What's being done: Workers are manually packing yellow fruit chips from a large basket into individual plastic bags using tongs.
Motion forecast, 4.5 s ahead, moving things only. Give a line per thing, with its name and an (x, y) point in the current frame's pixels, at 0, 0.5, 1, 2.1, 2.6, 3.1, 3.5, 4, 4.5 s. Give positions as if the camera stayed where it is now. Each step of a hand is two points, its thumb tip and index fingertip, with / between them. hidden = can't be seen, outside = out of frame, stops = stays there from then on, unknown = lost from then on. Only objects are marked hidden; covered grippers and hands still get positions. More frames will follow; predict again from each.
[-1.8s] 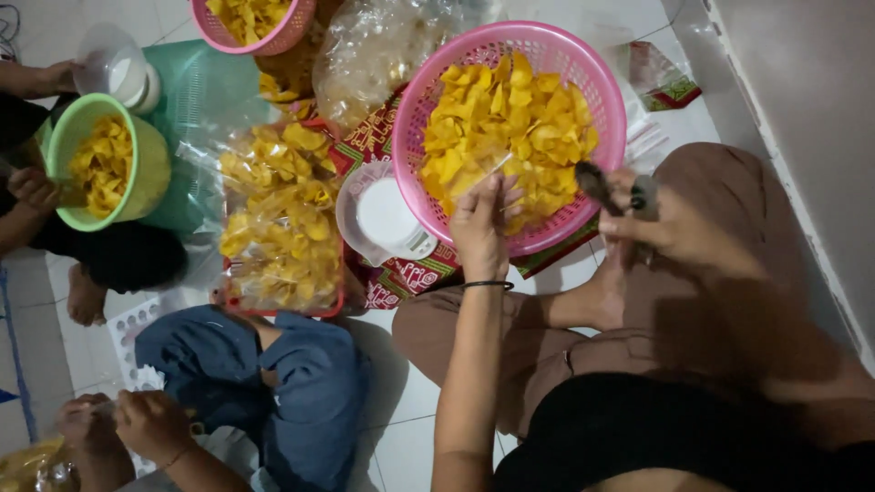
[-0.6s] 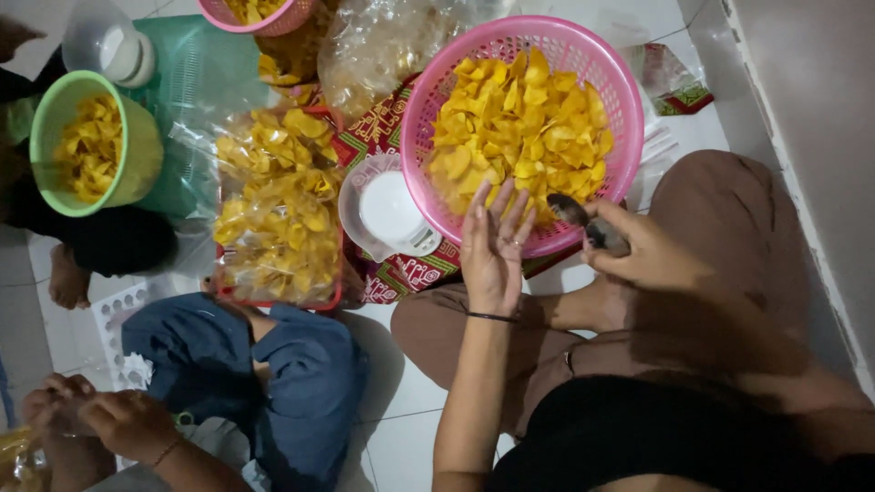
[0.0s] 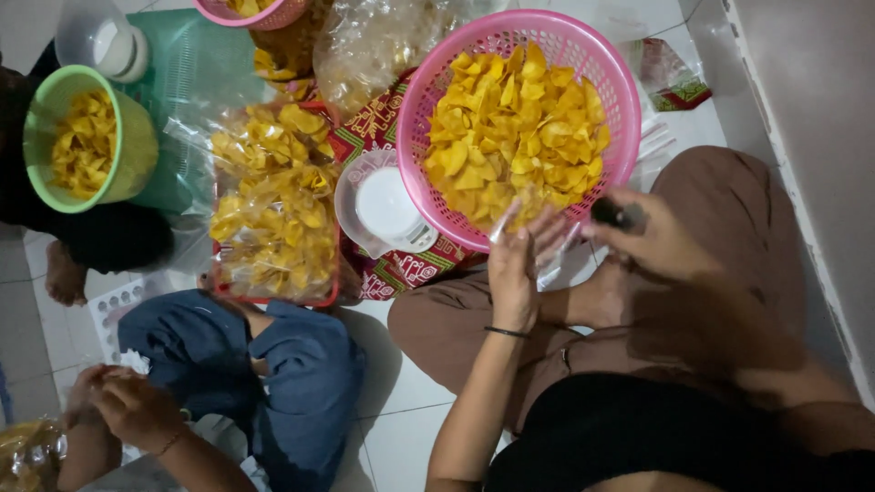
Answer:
metal tongs: (617, 215) (595, 236) (595, 239) (618, 291) (594, 275) (563, 258) (565, 245) (578, 244) (604, 244)
small clear plastic bag: (536, 232) (542, 256) (529, 243) (465, 203) (471, 215) (491, 226) (497, 237) (493, 230) (481, 222)
left hand: (521, 225)/(510, 198) (504, 243)/(529, 231) (494, 212)/(497, 209) (469, 215)/(482, 183) (489, 231)/(497, 189) (499, 238)/(490, 198) (473, 237)/(513, 202) (540, 250)/(538, 218) (490, 238)/(505, 200)
right hand: (588, 234)/(591, 208) (570, 268)/(566, 250) (578, 273)/(578, 269) (622, 322)/(615, 284) (625, 311)/(617, 289) (577, 284)/(571, 264) (578, 271)/(591, 267) (590, 275)/(583, 240) (622, 272)/(619, 256)

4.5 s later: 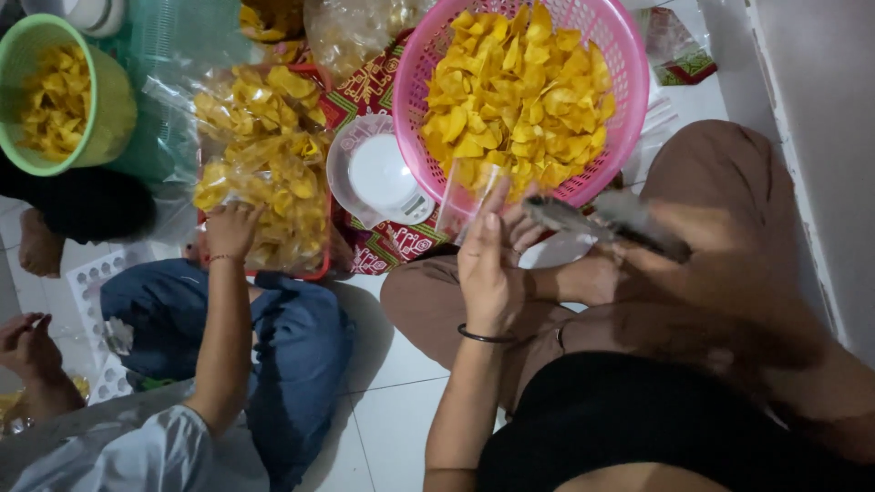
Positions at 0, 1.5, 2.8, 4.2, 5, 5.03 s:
metal tongs: (608, 227) (641, 182) (628, 222) (553, 305) (576, 241) (573, 237)
small clear plastic bag: (481, 202) (525, 222) (483, 235) (526, 213) (471, 199) (468, 202)
left hand: (491, 219)/(507, 180) (538, 246)/(522, 187) (454, 211)/(459, 188) (505, 209)/(516, 171) (507, 224)/(486, 171) (511, 224)/(489, 175)
right hand: (625, 256)/(623, 240) (607, 218)/(604, 196) (623, 252)/(619, 250) (541, 268)/(548, 259) (606, 278)/(602, 255) (603, 271)/(605, 252)

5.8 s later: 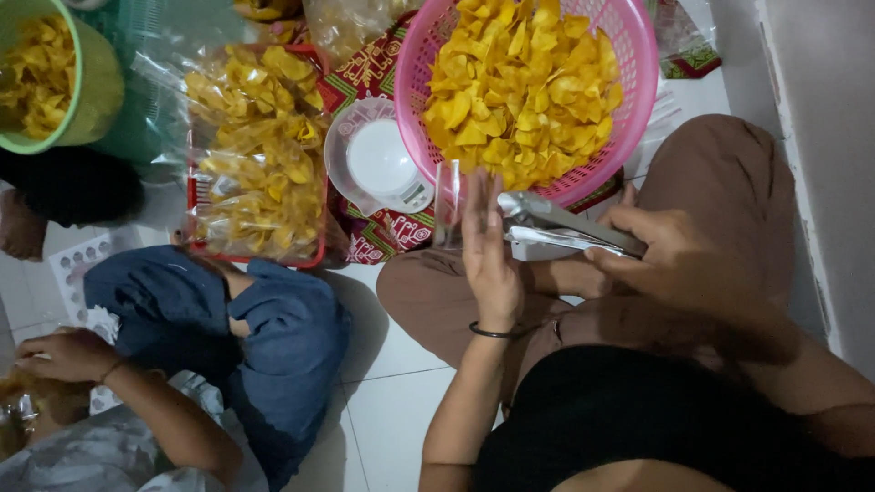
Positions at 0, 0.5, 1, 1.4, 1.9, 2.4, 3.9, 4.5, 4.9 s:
metal tongs: (571, 230) (572, 188) (610, 163) (647, 172) (610, 206) (610, 154) (702, 201) (639, 240) (578, 241)
small clear plastic bag: (468, 205) (477, 178) (477, 171) (468, 170) (500, 199) (566, 252) (520, 210) (459, 183) (467, 192)
left hand: (495, 216)/(475, 173) (513, 218)/(506, 189) (508, 217)/(513, 186) (496, 214)/(498, 176) (520, 230)/(504, 180) (590, 269)/(601, 250) (453, 271)/(483, 185) (448, 203)/(451, 158) (451, 213)/(465, 155)
right hand: (600, 261)/(597, 247) (572, 221)/(576, 200) (606, 206)/(602, 180) (631, 207)/(621, 178) (567, 235)/(568, 228) (570, 199)/(566, 196) (589, 206)/(582, 191) (672, 281)/(666, 254) (622, 284)/(589, 247)

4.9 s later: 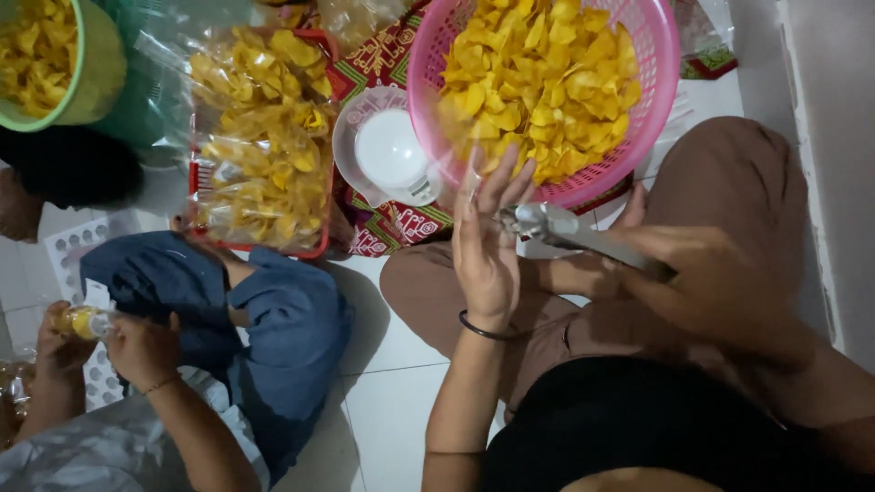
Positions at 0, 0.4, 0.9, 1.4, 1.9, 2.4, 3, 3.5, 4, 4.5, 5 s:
metal tongs: (591, 239) (577, 224) (559, 231) (577, 215) (579, 226) (584, 192) (794, 116) (631, 173) (585, 181) (592, 182) (659, 168)
small clear plastic bag: (481, 184) (484, 186) (495, 185) (485, 185) (492, 189) (543, 219) (501, 267) (500, 271) (481, 273) (494, 259) (511, 251)
left hand: (465, 205)/(481, 148) (482, 205)/(475, 159) (484, 207)/(483, 161) (452, 211)/(481, 166) (483, 205)/(487, 154) (517, 216)/(525, 192) (483, 275)/(481, 258) (467, 266)/(473, 265) (425, 285)/(438, 278) (426, 270)/(434, 263) (451, 261)/(438, 233)
right hand: (634, 283)/(601, 245) (595, 258)/(574, 229) (559, 256)/(575, 271) (595, 253)/(579, 223) (599, 263)/(574, 239) (582, 220)/(575, 195) (759, 120)/(743, 104) (599, 184)/(591, 208) (563, 207)/(529, 210) (568, 222)/(555, 224) (578, 199)/(575, 196)

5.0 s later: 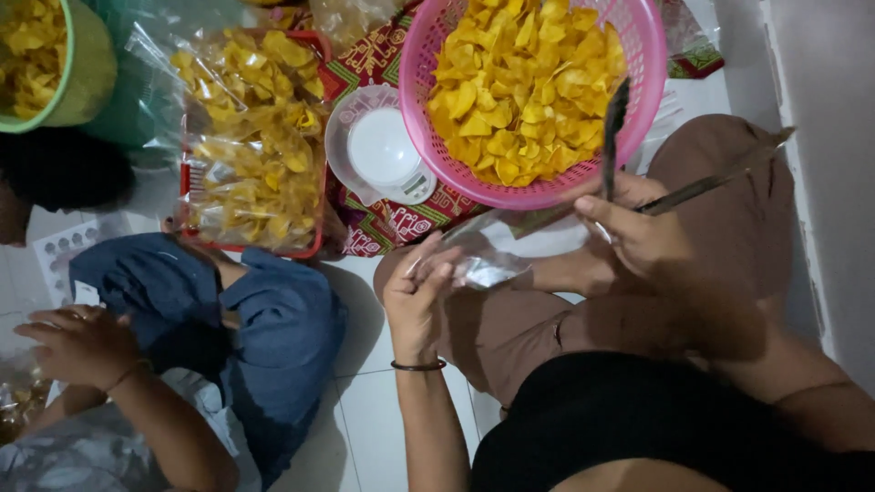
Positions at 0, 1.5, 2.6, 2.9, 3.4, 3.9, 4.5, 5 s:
metal tongs: (654, 171) (677, 164) (599, 190) (689, 220) (621, 247) (569, 254) (523, 245) (526, 214)
small clear plastic bag: (506, 253) (532, 243) (519, 270) (525, 260) (509, 276) (462, 262) (441, 232) (457, 206)
left hand: (446, 263)/(432, 235) (430, 256)/(435, 249) (555, 243)/(553, 231) (540, 237)/(542, 239) (546, 246)/(544, 233) (521, 262)/(547, 233) (456, 210)/(460, 188) (531, 217)/(516, 199)
right hand: (574, 201)/(570, 198) (613, 196)/(601, 192) (564, 222)/(566, 228) (677, 229)/(677, 202) (638, 263)/(652, 214) (586, 290)/(564, 243) (549, 283)/(557, 229) (539, 246)/(556, 233)

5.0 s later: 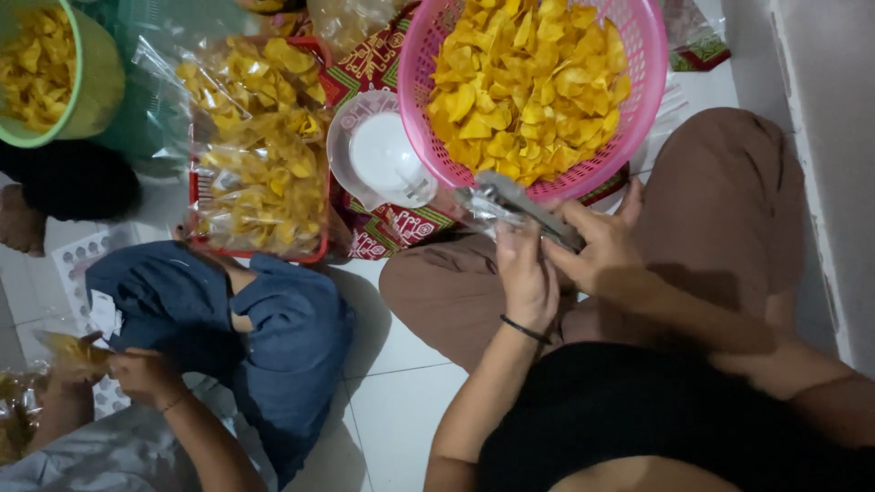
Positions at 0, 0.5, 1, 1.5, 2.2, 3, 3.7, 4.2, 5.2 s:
metal tongs: (526, 215) (532, 246) (568, 149) (563, 122) (557, 119) (647, 89) (616, 125) (565, 159) (553, 193)
small clear plastic bag: (458, 208) (421, 243) (401, 252) (404, 249) (398, 244) (398, 213) (388, 218) (381, 213) (423, 209)
yellow fruit chip: hidden hidden hidden hidden hidden (550, 86) (515, 127) (477, 156) (467, 203)
left hand: (532, 217)/(517, 200) (415, 221)/(421, 217) (382, 232)/(384, 216) (387, 233)/(388, 216) (383, 231)/(385, 215) (401, 195)/(383, 177) (394, 195)/(375, 181) (388, 187)/(399, 165) (454, 186)/(441, 173)
right hand: (540, 246)/(557, 233) (557, 285)/(561, 273) (584, 180)/(585, 130) (571, 142)/(590, 95) (555, 135)/(574, 110) (665, 96)/(690, 81) (673, 132)/(657, 127) (616, 158)/(614, 165) (578, 202)/(600, 184)

